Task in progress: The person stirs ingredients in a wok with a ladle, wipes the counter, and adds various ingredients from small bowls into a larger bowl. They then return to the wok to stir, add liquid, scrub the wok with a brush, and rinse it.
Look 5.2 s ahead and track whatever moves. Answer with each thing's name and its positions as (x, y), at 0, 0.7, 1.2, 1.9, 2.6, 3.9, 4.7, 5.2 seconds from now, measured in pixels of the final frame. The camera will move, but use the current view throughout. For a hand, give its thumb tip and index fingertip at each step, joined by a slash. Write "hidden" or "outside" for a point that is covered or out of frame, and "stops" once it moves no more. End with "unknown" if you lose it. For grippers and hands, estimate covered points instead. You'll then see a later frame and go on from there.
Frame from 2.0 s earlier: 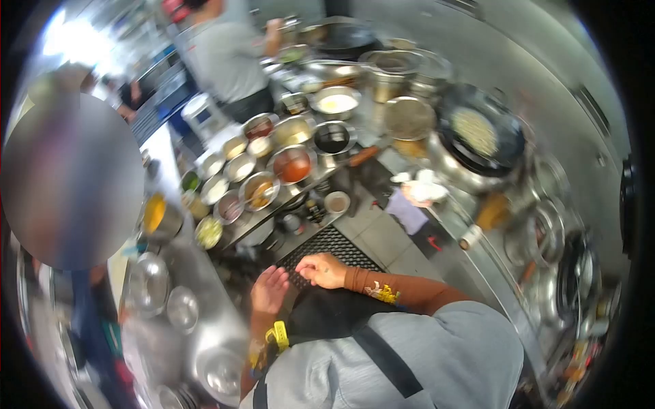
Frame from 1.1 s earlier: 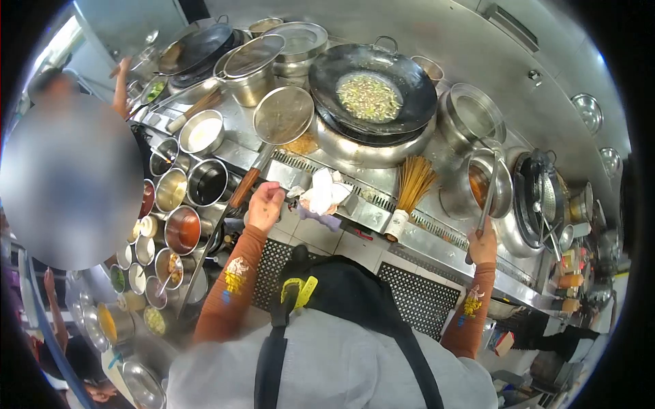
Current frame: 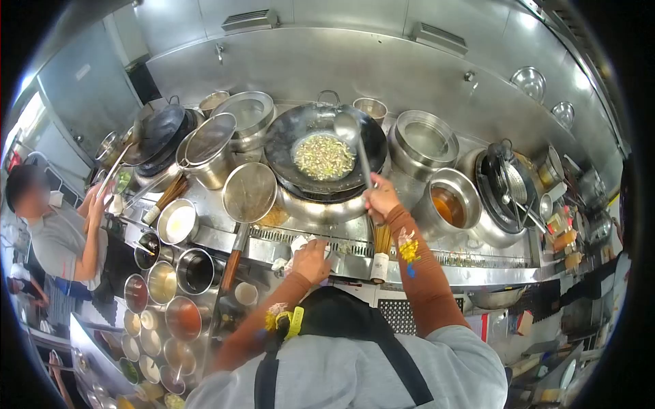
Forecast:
long-handled steel ladle: (362, 158) (358, 162) (336, 165) (343, 180) stops
left hand: (329, 261)/(324, 243) (300, 285)/(299, 281) (304, 275)/(300, 269) (299, 295)/(299, 294) (279, 375)/(275, 375) outside stops
right hand: (365, 194)/(369, 177) (358, 201)/(365, 180) (348, 198)/(349, 181) (299, 245)/(296, 230) (287, 354)/(277, 349) (279, 348)/(283, 348) (283, 356)/(290, 356) (286, 352)/(290, 353)

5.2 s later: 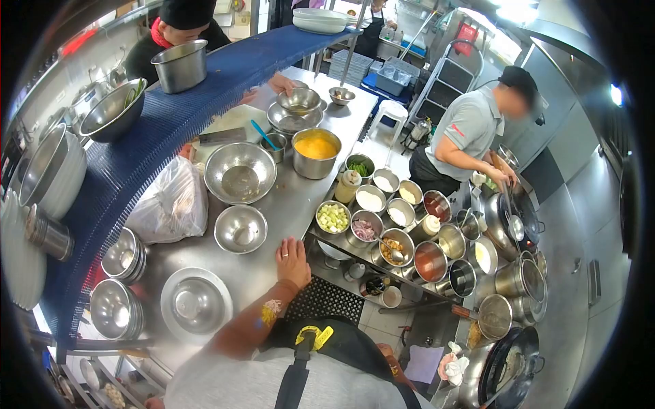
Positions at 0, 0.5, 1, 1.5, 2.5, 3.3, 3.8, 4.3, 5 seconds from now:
right hand: (374, 346)/(372, 350) (373, 347)/(372, 347) (372, 349)/(370, 349) (372, 348)/(370, 350) (371, 346)/(371, 349) (370, 346)/(369, 348) (369, 349)/(370, 350) (383, 348)/(383, 349) (484, 398)/(497, 396)

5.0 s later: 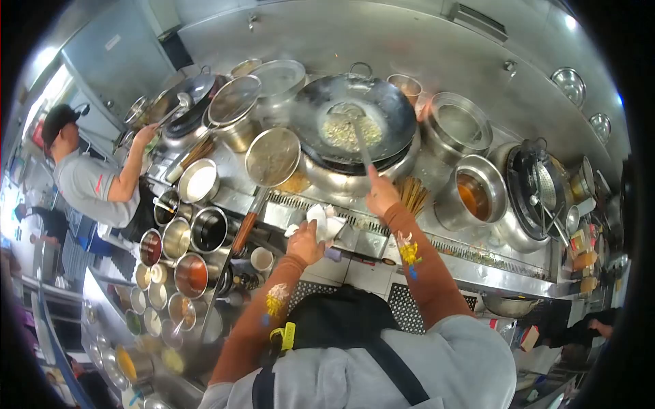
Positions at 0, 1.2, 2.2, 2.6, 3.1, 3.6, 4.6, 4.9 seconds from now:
long-handled steel ladle: (361, 143) (329, 130) (371, 116) (373, 130) (363, 147) (365, 135) (361, 142) (372, 144)
white cloth: (322, 222) (298, 201) (321, 158) (322, 160) stops
left hand: (322, 243)/(314, 222) (285, 183)/(307, 191) (330, 163)/(333, 164) (329, 155)/(330, 153) stops
right hand: (369, 194)/(372, 168) (355, 165)/(361, 158) (368, 163)/(375, 147) (369, 195)/(379, 172) (370, 221)/(377, 198) (411, 187)/(397, 169) (376, 207)/(384, 185) (376, 216)/(389, 198)

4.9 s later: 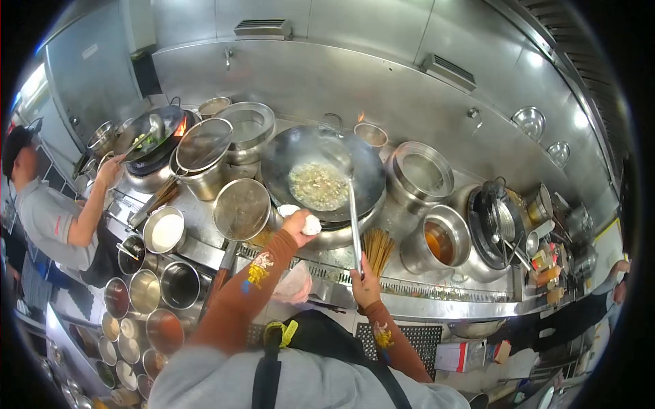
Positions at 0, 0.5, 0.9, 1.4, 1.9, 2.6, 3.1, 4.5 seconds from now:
long-handled steel ladle: (353, 210) (366, 205) (338, 193) (374, 198) (452, 214) (440, 184) (449, 216) (413, 292)
white cloth: (301, 219) (301, 219) (303, 217) (298, 219) (260, 253) (292, 280) stops
bamboo wok brush: (376, 254) (376, 254) (376, 254) (376, 254) (376, 254) (389, 258) (418, 238) (423, 247)
left hand: (309, 212)/(310, 211) (307, 212)/(308, 212) (310, 214)/(312, 214) (304, 207)/(308, 210) (265, 269)/(257, 256) (380, 306)/(383, 282) (364, 267)/(360, 249) (383, 256)/(388, 252)
right hand: (354, 274)/(365, 255) (365, 263)/(379, 238) (345, 233)/(352, 215) (370, 239)/(380, 218) (448, 247)/(454, 231) (447, 187)/(443, 187) (451, 226)/(448, 226) (419, 316)/(413, 305)

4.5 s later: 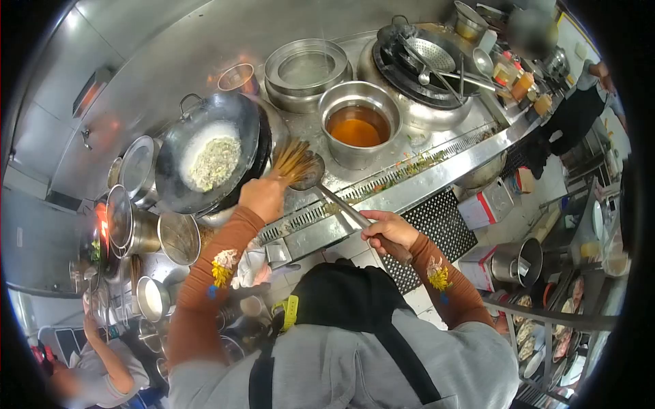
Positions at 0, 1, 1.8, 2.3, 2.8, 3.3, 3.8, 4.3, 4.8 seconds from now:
long-handled steel ladle: (346, 207) (368, 198) (344, 152) (277, 158) (238, 153) (198, 169) (239, 175) (214, 140) (203, 173)
white cloth: (249, 266) (249, 266) (249, 266) (245, 259) (212, 265) (201, 219) (210, 209) stops
bamboo wok brush: (286, 170) (284, 178) (306, 198) (306, 213) stops
left hand: (279, 197)/(283, 188) (272, 195)/(268, 183) (326, 239)/(313, 217) (262, 270)/(232, 256) (209, 271)/(211, 254) (182, 213)/(196, 210) (205, 202)/(207, 201) (206, 202)/(210, 199) (205, 206)/(207, 203)
right hand: (368, 231)/(360, 217) (423, 231)/(411, 213) (355, 234)/(358, 216) (315, 224)/(311, 202) (258, 187)/(256, 163) (227, 195)/(225, 172) (281, 230)/(271, 204) (235, 181)/(234, 153) (244, 222)/(233, 192)

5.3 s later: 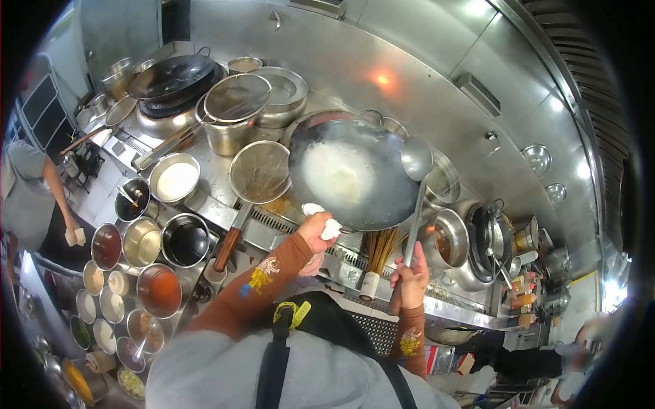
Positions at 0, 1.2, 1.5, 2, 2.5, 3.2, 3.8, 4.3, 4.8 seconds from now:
long-handled steel ladle: (417, 215) (385, 185) (377, 182) (361, 176) (329, 157) (304, 174) (394, 165) (458, 194) (456, 181)
large black wok: (354, 174) (344, 177) (343, 175) (337, 170) (327, 157) (336, 162) (349, 156) stops
white cloth: (323, 221) (286, 232) (283, 232) (269, 227) (250, 218) (272, 219) (314, 196) (348, 212) (362, 250)
left hand: (332, 215)/(335, 216) (306, 229)/(311, 233) (303, 229)/(311, 232) (293, 226)/(298, 228) (284, 222)/(293, 225) (305, 225)/(309, 227) (331, 200)/(332, 200) (339, 225)/(334, 219) (351, 272)/(356, 258)
right hand: (402, 266)/(418, 242) (379, 243)/(393, 218) (373, 240)/(389, 214) (357, 230)/(375, 203) (315, 212)/(341, 187) (304, 214)/(319, 197) (386, 230)/(403, 203) (453, 209)/(452, 205) (481, 198)/(480, 196)

